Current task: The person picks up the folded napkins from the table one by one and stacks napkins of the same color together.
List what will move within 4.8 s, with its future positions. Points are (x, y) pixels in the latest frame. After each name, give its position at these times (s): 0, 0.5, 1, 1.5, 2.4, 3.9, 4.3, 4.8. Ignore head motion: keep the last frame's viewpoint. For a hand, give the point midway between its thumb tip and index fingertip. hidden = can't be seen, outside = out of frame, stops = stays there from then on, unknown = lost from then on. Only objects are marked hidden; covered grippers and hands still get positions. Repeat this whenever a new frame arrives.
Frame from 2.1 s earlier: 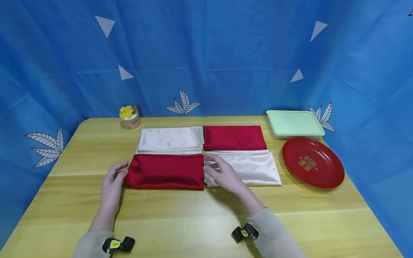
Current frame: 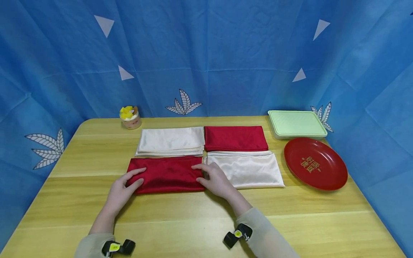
folded red satin napkin: (166, 175) (165, 176) (167, 166) (196, 148) (233, 137) stops
left hand: (147, 173) (146, 173) (147, 164) (175, 147) (211, 138) (206, 163) (210, 166) (214, 170)
right hand: (196, 173) (195, 173) (198, 163) (225, 142) (263, 132) (266, 151) (267, 157) (262, 160)

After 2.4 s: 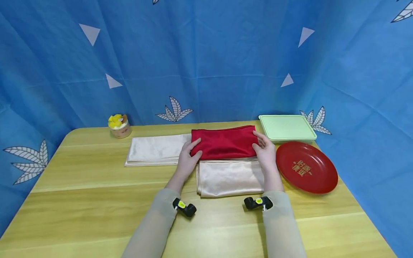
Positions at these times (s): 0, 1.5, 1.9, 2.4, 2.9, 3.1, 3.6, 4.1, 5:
folded white satin napkin: (234, 178) (234, 178) (234, 178) (232, 183) (232, 184) (230, 184) (219, 178) (190, 164) (157, 148)
left hand: (203, 144) (198, 169) (202, 173) (206, 177) (208, 181) (206, 182) (195, 172) (167, 155) (132, 141)
right hand: (254, 136) (258, 156) (259, 162) (254, 164) (250, 167) (250, 168) (246, 165) (223, 153) (186, 131)

